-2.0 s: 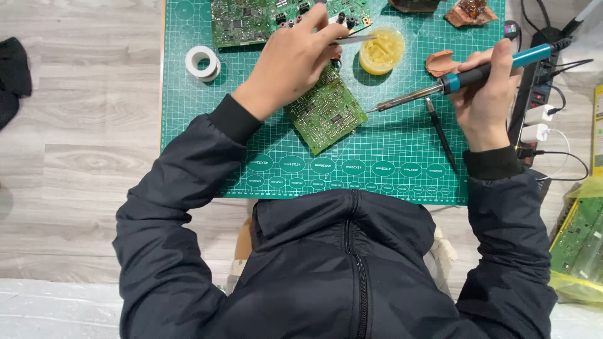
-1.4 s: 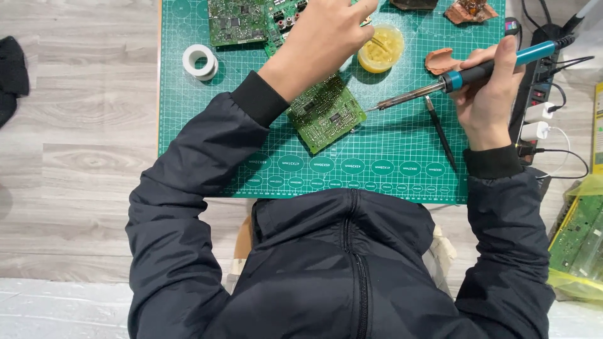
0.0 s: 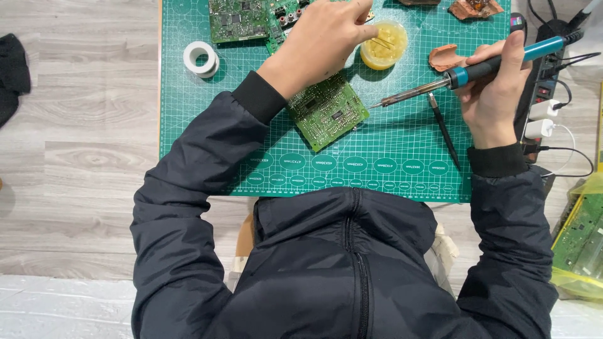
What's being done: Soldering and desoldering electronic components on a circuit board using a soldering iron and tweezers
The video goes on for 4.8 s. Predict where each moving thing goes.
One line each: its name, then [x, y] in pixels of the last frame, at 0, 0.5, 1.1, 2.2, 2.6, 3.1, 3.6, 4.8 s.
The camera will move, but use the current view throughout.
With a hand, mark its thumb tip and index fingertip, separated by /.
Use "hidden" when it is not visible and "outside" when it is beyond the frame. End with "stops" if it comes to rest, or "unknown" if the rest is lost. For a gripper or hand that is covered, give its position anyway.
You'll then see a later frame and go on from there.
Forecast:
teal and black soldering iron: [457, 77] [458, 79] [452, 80] [440, 83] stops
metal tweezers: [373, 36] [349, 40] [329, 90] [337, 93] [336, 93] [336, 93] [336, 92] [309, 59]
left hand: [359, 31]/[370, 28] [343, 44]/[358, 34] [319, 88]/[335, 84] [320, 89]/[335, 86] [321, 91]/[336, 87] [322, 90]/[336, 85] [324, 89]/[339, 85] [300, 65]/[297, 65]
right hand: [522, 41]/[481, 67] [524, 43]/[484, 68] [516, 44]/[477, 69] [499, 50]/[459, 74] stops

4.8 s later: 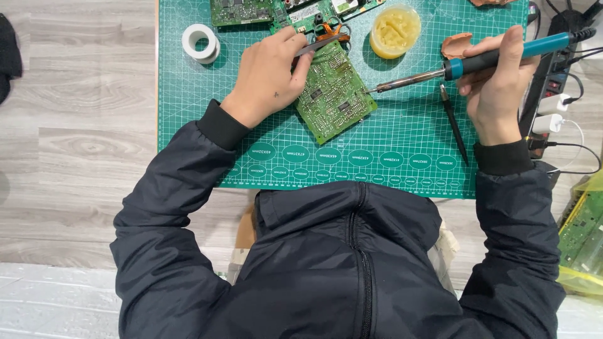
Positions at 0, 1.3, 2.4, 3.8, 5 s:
teal and black soldering iron: [453, 69] [448, 72] [444, 77] [450, 70] [447, 74]
metal tweezers: [316, 45] [328, 48] stops
left hand: [306, 52]/[302, 52] [315, 54]/[319, 49] stops
right hand: [522, 35]/[474, 59] [505, 34]/[477, 58] [492, 36]/[464, 62] [502, 32]/[478, 54] [496, 33]/[474, 58]

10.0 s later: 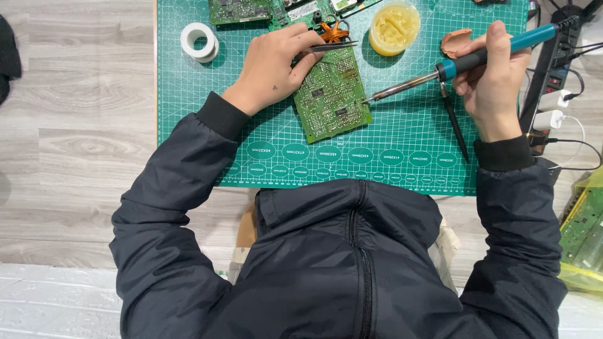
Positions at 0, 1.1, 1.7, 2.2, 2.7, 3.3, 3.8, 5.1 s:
teal and black soldering iron: [446, 71] [481, 67] [466, 76] [455, 74] [455, 73] [462, 71] [474, 59] [500, 55]
metal tweezers: [328, 47] [320, 39] [321, 41] [321, 39] [320, 39] [323, 44] [336, 34] [324, 27]
light green circuit board: [331, 95] [331, 93] [332, 93] [332, 92] [331, 93] [332, 94] [348, 89] [352, 86]
left hand: [318, 50]/[320, 46] [321, 50]/[317, 54] [322, 50]/[319, 54] [320, 49]/[318, 52] [321, 49]/[317, 53] [319, 52]/[319, 53] [329, 43]/[335, 37] [321, 35]/[310, 21]
right hand: [500, 30]/[470, 57] [550, 33]/[506, 52] [536, 39]/[492, 62] [519, 34]/[481, 61] [517, 33]/[485, 57] [511, 38]/[492, 51] [530, 22]/[502, 44] [565, 8]/[514, 38]

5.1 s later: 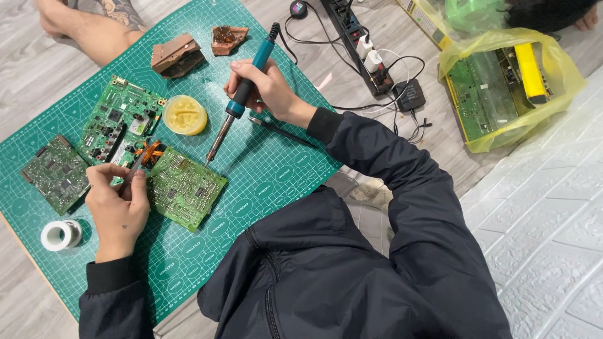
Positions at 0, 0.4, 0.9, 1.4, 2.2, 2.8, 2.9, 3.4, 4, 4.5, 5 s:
teal and black soldering iron: [236, 108] [236, 110] [237, 109] [237, 108] [238, 108] [245, 106] [246, 110] [244, 119] [245, 117] [232, 119] [227, 118]
left hand: [138, 173]/[120, 174] [138, 173]/[119, 181] [134, 170]/[121, 175] [134, 169]/[122, 175] [131, 168]/[115, 166] [135, 173]/[121, 169] [136, 174]/[125, 170] [140, 177]/[130, 172] stops
right hand: [235, 65]/[235, 94] [237, 67]/[235, 94] [239, 65]/[237, 91] [240, 64]/[238, 91] [242, 62]/[242, 93] [248, 62]/[249, 85] [245, 67]/[249, 89] [242, 81]/[245, 99] [242, 79]/[246, 94] [236, 88]/[237, 101] [232, 90]/[232, 101]

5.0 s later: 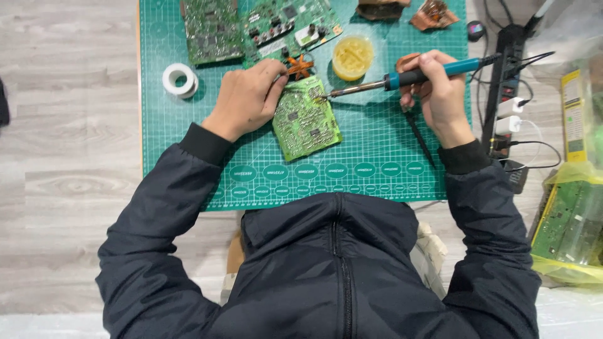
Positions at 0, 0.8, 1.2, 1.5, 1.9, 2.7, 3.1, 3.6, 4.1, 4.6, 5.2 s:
teal and black soldering iron: [392, 81] [396, 76] [396, 77] [394, 79] [399, 79] stops
metal tweezers: [281, 76] [284, 71] [285, 72] [289, 72] [280, 78] [285, 88] [281, 89] [284, 95] hidden hidden hidden
left hand: [282, 78]/[283, 74] [285, 75]/[286, 69] [286, 74]/[287, 70] [284, 80]/[284, 74] [275, 80]/[285, 64] [268, 97]/[280, 81] [271, 98]/[288, 77] [274, 105]/[293, 86] [271, 112]/[283, 95] [263, 112]/[268, 104] [274, 114]/[271, 98]
right hand: [423, 59]/[411, 70] [427, 51]/[415, 65] [427, 52]/[415, 65] [426, 55]/[413, 69] [432, 54]/[419, 67] [430, 54]/[418, 65] [433, 50]/[420, 66] stops

